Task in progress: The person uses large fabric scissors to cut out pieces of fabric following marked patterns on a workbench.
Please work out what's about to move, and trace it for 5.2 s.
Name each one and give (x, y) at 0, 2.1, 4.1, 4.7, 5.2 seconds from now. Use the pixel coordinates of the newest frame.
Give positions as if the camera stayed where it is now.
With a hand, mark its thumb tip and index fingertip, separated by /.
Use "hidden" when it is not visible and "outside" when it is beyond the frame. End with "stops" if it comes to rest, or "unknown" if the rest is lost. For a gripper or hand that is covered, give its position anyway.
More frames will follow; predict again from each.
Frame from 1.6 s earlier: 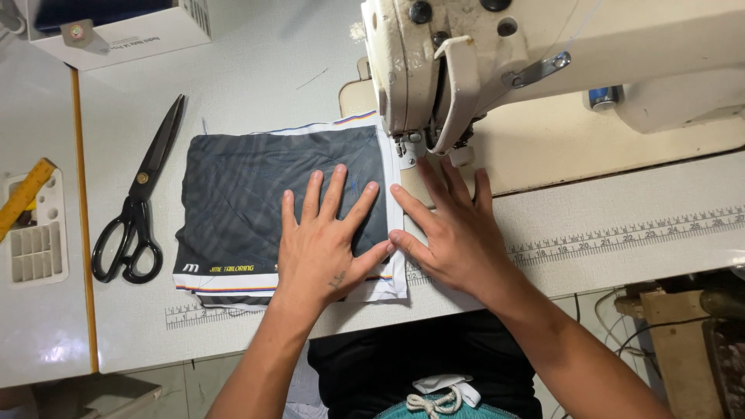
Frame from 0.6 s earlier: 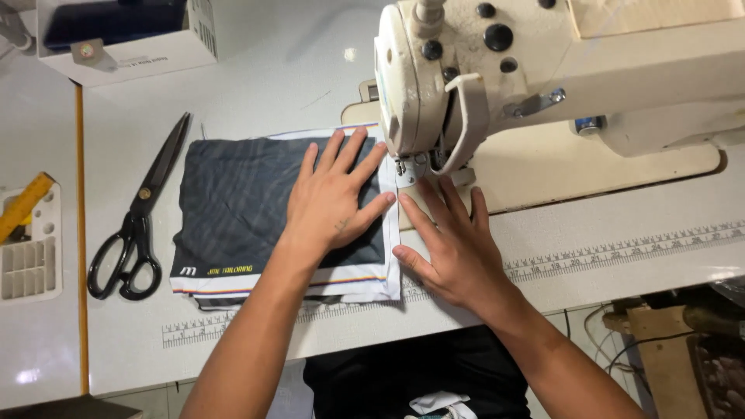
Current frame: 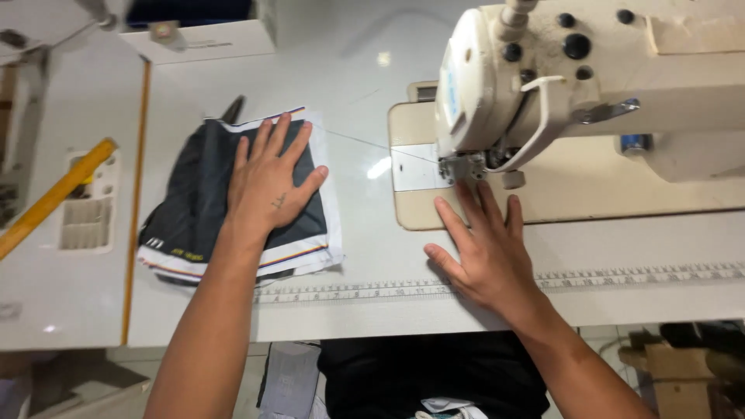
large black fabric scissors: (233, 112) (400, 265) hidden hidden (545, 280)
black fabric piece with white edging and backing: (242, 200) (230, 224) (242, 211) stops
left hand: (325, 173)/(310, 129) (328, 158)/(329, 163) (425, 95)/(428, 109) (411, 136)/(408, 132) (388, 67)/(380, 17)
right hand: (428, 248)/(439, 200) (421, 306)/(402, 323) unknown

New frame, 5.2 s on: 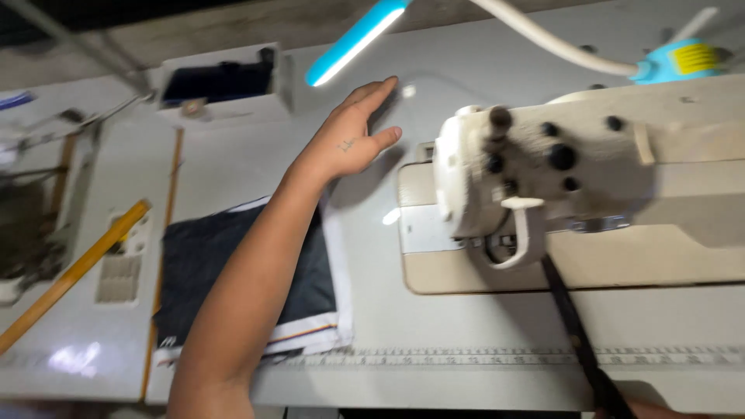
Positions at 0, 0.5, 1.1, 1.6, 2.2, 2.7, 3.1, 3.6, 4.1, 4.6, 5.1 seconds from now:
large black fabric scissors: (576, 340) (552, 330) (462, 327) (440, 306) (441, 294) (436, 287) (440, 278) (466, 259) (463, 251) (467, 251) (468, 247)
black fabric piece with white edging and backing: (256, 279) (247, 320) (257, 317) (256, 318) (253, 319) (256, 320) stops
left hand: (396, 134)/(388, 86) (329, 288)/(317, 248) (350, 223)/(354, 230) (344, 229)/(361, 222) (351, 217)/(356, 219) (352, 216)/(357, 218) (338, 197)/(342, 202) (129, 283)/(140, 271) outside outside outside
right hand: (677, 412)/(662, 392) (640, 401)/(622, 376) (474, 415)/(496, 392) (449, 382)/(476, 381) (447, 369)/(483, 366) (446, 360)/(486, 353) (458, 348)/(479, 330) (470, 323)/(499, 316) (470, 313)/(501, 313) (476, 312)/(498, 304) (479, 310)/(508, 306)

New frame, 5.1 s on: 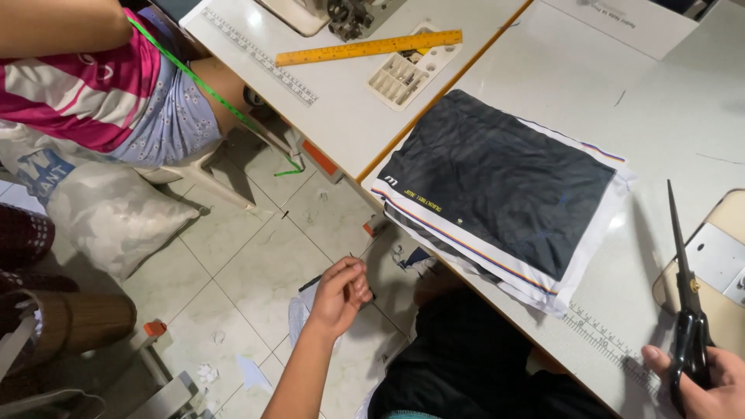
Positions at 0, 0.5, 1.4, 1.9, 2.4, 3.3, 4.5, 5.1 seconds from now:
large black fabric scissors: (690, 294) (694, 295) (679, 293) (666, 315) (656, 332) (653, 324) (695, 325) (533, 249)
black fabric piece with white edging and backing: (504, 196) (492, 206) (496, 89) (521, 153) (522, 144) (521, 142) (530, 153) (529, 154)
left hand: (363, 268)/(364, 273) (372, 257)/(357, 226) (594, 164)/(577, 161) (567, 232)/(569, 231) (569, 217)/(575, 217) (571, 224)/(573, 224) (483, 268)/(480, 251) (436, 187)/(432, 163)
right hand: (644, 349)/(674, 370) (645, 347)/(679, 372) (640, 349)/(659, 363) (640, 380)/(662, 375) (666, 418)/outside outside/(707, 405) (654, 387)/(691, 413) (565, 319)/(593, 316)

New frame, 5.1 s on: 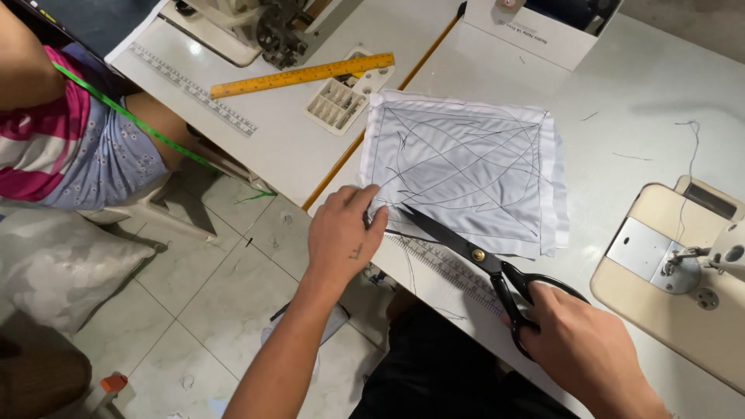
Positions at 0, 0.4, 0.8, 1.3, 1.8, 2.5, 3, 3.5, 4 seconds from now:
large black fabric scissors: (484, 260) (491, 256) (495, 252) (472, 243) (486, 238) (507, 240) (501, 248) (475, 243) (478, 241)
left hand: (384, 209)/(378, 186) (379, 201)/(381, 205) (379, 198)/(381, 199) (375, 197)/(379, 198) (387, 204)/(385, 201) (376, 193)/(386, 199) (386, 198)/(389, 188) (378, 192)/(382, 191) (377, 193)/(383, 190)
right hand: (520, 326)/(545, 320) (515, 317)/(547, 313) (513, 316)/(548, 309) (510, 305)/(531, 296) (522, 300)/(541, 292) (521, 302)/(539, 289) (515, 308)/(546, 305) (504, 301)/(533, 294) (505, 301)/(537, 294)

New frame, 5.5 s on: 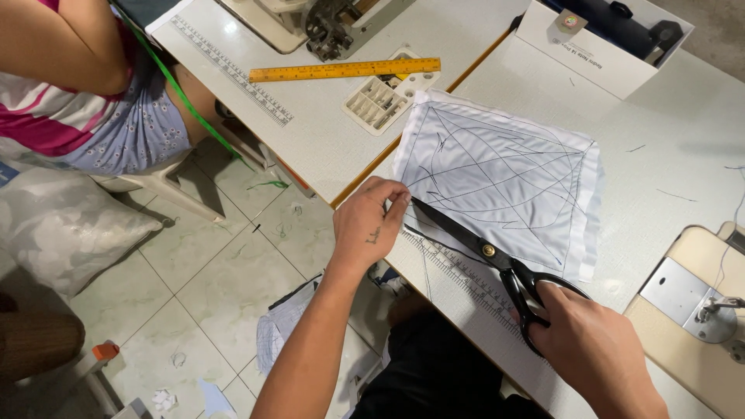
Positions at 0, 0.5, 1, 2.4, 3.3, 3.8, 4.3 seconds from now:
large black fabric scissors: (495, 255) (495, 256) (513, 256) (555, 252) (502, 254) stops
black fabric piece with white edging and backing: (498, 182) (498, 182) (508, 178) (508, 178) (519, 169) stops
left hand: (405, 197)/(410, 196) (402, 195)/(406, 200) (374, 198)/(370, 199) (370, 193)/(370, 194) (402, 199)/(402, 200) stops
right hand: (523, 315)/(553, 319) (524, 316)/(555, 321) (522, 316)/(567, 326) (560, 312)/(591, 335) (526, 312)/(560, 318) (541, 323)/(563, 317) (551, 324)/(561, 310)

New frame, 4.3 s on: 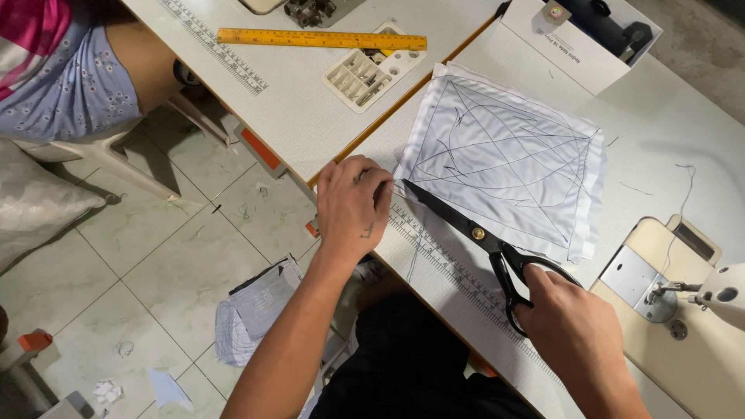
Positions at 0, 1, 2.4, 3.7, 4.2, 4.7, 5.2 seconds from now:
large black fabric scissors: (484, 239) (522, 254) (535, 254) (573, 282) (575, 283) (572, 285) (579, 316)
black fabric piece with white edging and backing: (504, 159) (502, 161) (358, 123) (390, 166) (393, 168) (389, 166) (386, 168)
left hand: (389, 182)/(391, 182) (414, 212)/(409, 207) (424, 24)/(428, 19) (480, 213)/(480, 212) (486, 210)/(485, 211) (490, 215)/(489, 217) (494, 212)/(488, 216)
right hand: (527, 310)/(538, 296) (529, 313)/(566, 320) (532, 314)/(550, 315) (582, 350)/(598, 355) (582, 351)/(594, 355) (581, 355)/(592, 356) (589, 380)/(620, 372)

